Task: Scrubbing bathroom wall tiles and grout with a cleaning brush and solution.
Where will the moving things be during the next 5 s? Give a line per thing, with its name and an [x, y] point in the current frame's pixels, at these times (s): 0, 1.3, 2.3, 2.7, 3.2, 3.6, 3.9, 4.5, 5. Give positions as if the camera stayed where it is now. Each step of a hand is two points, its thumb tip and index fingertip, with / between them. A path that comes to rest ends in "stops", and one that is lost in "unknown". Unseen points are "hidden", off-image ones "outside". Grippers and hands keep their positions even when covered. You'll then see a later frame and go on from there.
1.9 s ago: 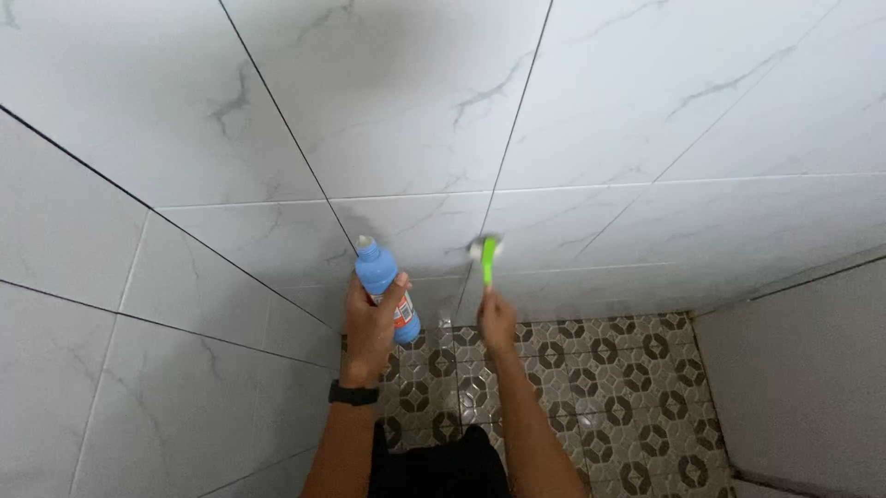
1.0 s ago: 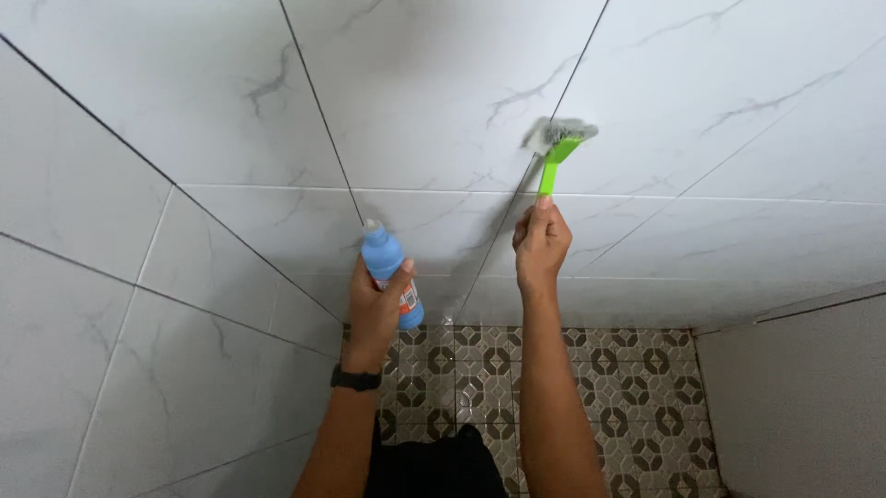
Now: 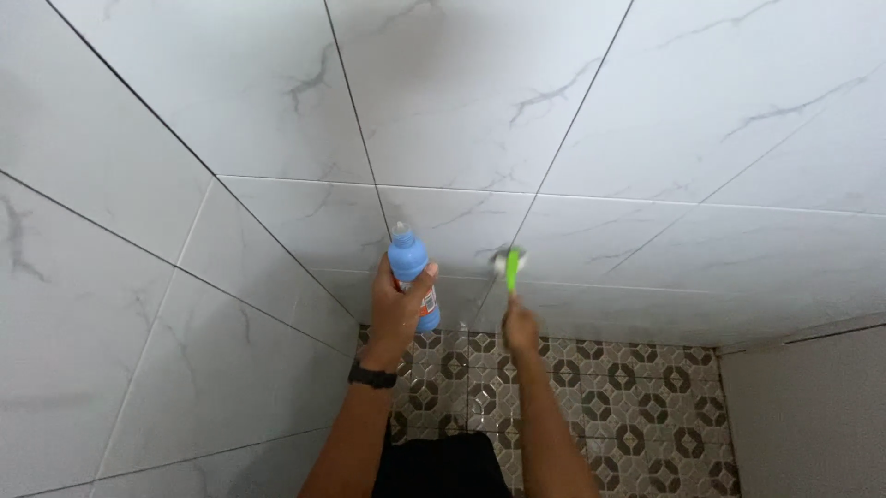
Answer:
blue cleaning solution bottle: [414, 278] [446, 278] [443, 283] [424, 278] [428, 276] [428, 278] [430, 276] [435, 275] [447, 275]
green scrub brush: [511, 274] [555, 262] [547, 224] [548, 215] [530, 265] [556, 213] [538, 249] [531, 264] [525, 255]
left hand: [432, 268]/[421, 260] [464, 269]/[455, 265] [460, 272]/[449, 265] [440, 265]/[431, 259] [445, 266]/[434, 258] [447, 264]/[437, 259] [447, 265]/[435, 257] [454, 267]/[442, 262] [467, 268]/[454, 255]
right hand: [517, 294]/[507, 325] [551, 292]/[539, 315] [544, 250]/[526, 270] [543, 244]/[526, 267] [526, 294]/[512, 312] [551, 238]/[530, 259] [537, 275]/[521, 300] [527, 291]/[516, 320] [524, 276]/[512, 296]

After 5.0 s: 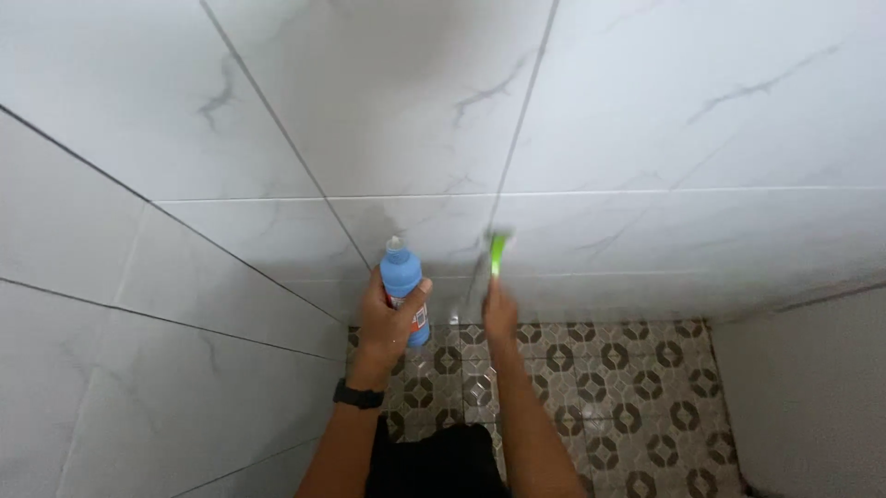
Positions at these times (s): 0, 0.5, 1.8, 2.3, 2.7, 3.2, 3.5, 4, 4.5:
blue cleaning solution bottle: [406, 292] [401, 295] [400, 280] [405, 288] [391, 294] [386, 289] [399, 288] [403, 282] [389, 273]
green scrub brush: [496, 259] [513, 172] [530, 176] [516, 241] [498, 277] [548, 209] [524, 255] [487, 266] [551, 188]
left hand: [425, 284]/[413, 270] [422, 287]/[409, 272] [420, 274]/[408, 260] [423, 276]/[411, 260] [407, 282]/[400, 277] [405, 278]/[393, 268] [416, 279]/[408, 273] [421, 272]/[412, 262] [406, 265]/[398, 251]
right hand: [496, 280]/[485, 302] [511, 202]/[495, 233] [534, 212]/[509, 231] [517, 270]/[504, 293] [507, 280]/[499, 297] [547, 235]/[529, 259] [523, 279]/[512, 305] [488, 289]/[477, 315] [543, 224]/[529, 224]

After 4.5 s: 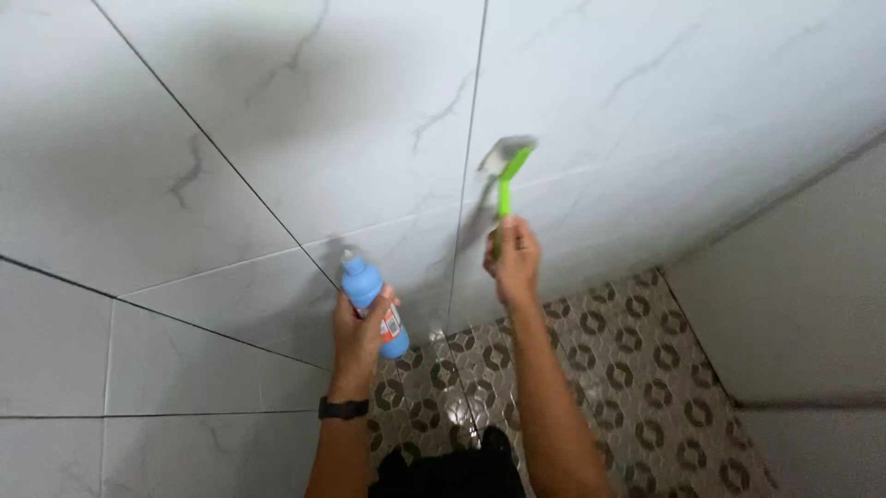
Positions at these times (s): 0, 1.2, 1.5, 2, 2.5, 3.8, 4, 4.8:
blue cleaning solution bottle: [372, 303] [434, 215] [434, 211] [425, 212] [420, 216] stops
green scrub brush: [505, 185] [522, 175] [494, 262] [475, 217] [468, 169] [467, 168] [457, 262] [481, 267]
left hand: [388, 292]/[376, 280] [458, 220]/[433, 192] [460, 217]/[436, 191] [450, 216]/[433, 199] [445, 219]/[423, 197] [441, 224]/[413, 196] [438, 221]/[412, 192] [443, 224]/[417, 199]
right hand: [506, 220]/[493, 223] [527, 211]/[519, 232] [501, 282]/[498, 305] [488, 240]/[483, 267] [477, 204]/[466, 238] [474, 203]/[466, 234] [464, 286]/[457, 302] [484, 288]/[485, 319]

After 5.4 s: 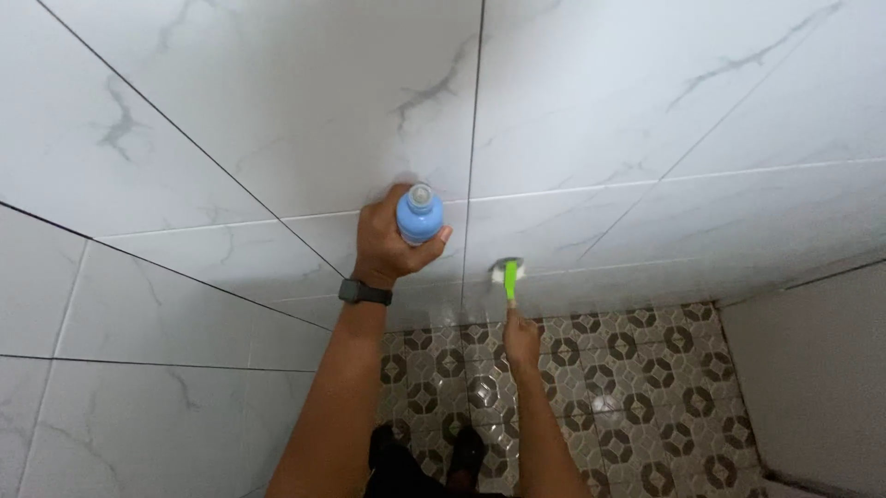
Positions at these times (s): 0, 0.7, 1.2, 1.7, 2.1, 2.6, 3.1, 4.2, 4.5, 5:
blue cleaning solution bottle: [419, 219] [422, 223] [417, 224] [422, 221] [409, 217] [464, 216] [446, 203] [425, 221] stops
green scrub brush: [509, 284] [533, 282] [569, 236] [637, 195] [565, 261] [496, 255] [532, 160] [569, 210] [532, 256] [551, 183]
left hand: [450, 228]/[430, 203] [450, 233]/[432, 212] [447, 234]/[427, 208] [449, 230]/[431, 204] [436, 224]/[417, 199] [452, 240]/[468, 220] [452, 230]/[434, 182] [449, 229]/[423, 188] stops
right hand: [515, 302]/[508, 330] [535, 304]/[521, 329] [567, 257]/[550, 282] [629, 229]/[605, 258] [565, 286]/[553, 316] [502, 279]/[496, 310] [532, 197]/[520, 238] [566, 243]/[549, 275] [534, 277]/[523, 310] [555, 214]/[534, 257]

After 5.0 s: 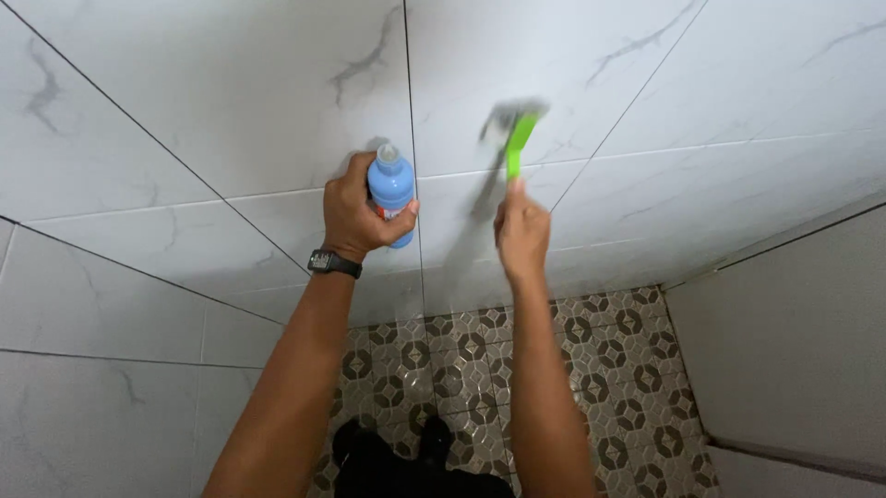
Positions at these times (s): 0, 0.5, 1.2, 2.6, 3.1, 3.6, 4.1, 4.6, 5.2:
blue cleaning solution bottle: [392, 191] [387, 193] [385, 193] [374, 202] [367, 201] [378, 199] [383, 203] [385, 203] [391, 197]
green scrub brush: [514, 151] [546, 162] [593, 149] [574, 160] [587, 134] [541, 211] [515, 261] [571, 186] [579, 156]
left hand: [416, 200]/[386, 159] [412, 204]/[383, 161] [409, 207]/[379, 164] [403, 213]/[373, 171] [395, 209]/[364, 171] [404, 211]/[372, 169] [409, 215]/[380, 171] [414, 215]/[385, 172] [419, 209]/[391, 167]
right hand: [519, 181]/[503, 225] [546, 191]/[530, 233] [588, 188]/[570, 222] [573, 187]/[553, 225] [588, 167]/[566, 211] [542, 235]/[528, 265] [521, 272]/[512, 297] [572, 211]/[552, 232] [572, 189]/[548, 220]

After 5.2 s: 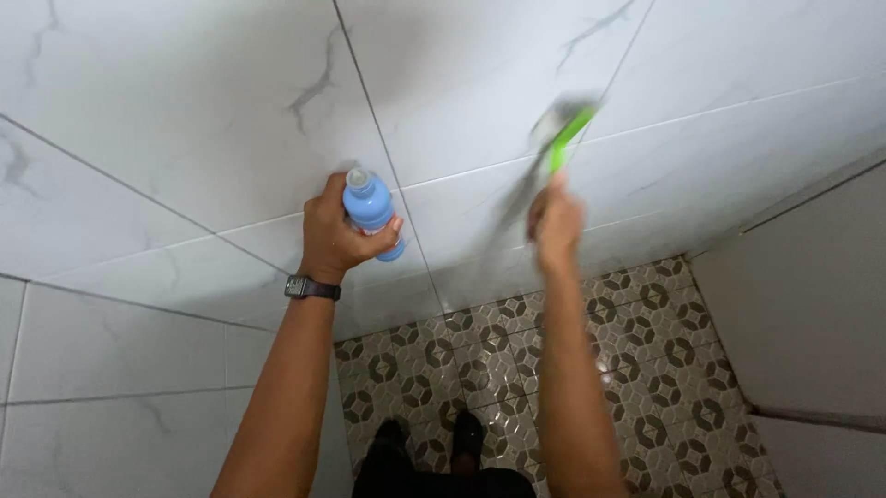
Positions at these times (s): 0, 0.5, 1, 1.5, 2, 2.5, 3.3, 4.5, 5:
blue cleaning solution bottle: [371, 210] [382, 202] [377, 208] [380, 213] [379, 217] [411, 241] [392, 239] stops
green scrub brush: [561, 145] [600, 167] [463, 222] [460, 231] [547, 199] [587, 190] [459, 229] [462, 244] [504, 229]
left hand: [402, 219]/[368, 179] [409, 214]/[377, 183] [404, 216]/[367, 182] [409, 219]/[371, 186] [410, 222]/[370, 190] [430, 252]/[406, 212] [420, 254]/[395, 215] [418, 247]/[395, 213] [419, 255]/[396, 219]
right hand: [557, 179]/[536, 214] [567, 202]/[580, 186] [458, 258]/[472, 234] [458, 268]/[475, 242] [527, 228]/[528, 215] [578, 208]/[581, 203] [463, 256]/[468, 235] [455, 272]/[462, 250] [496, 258]/[501, 248]

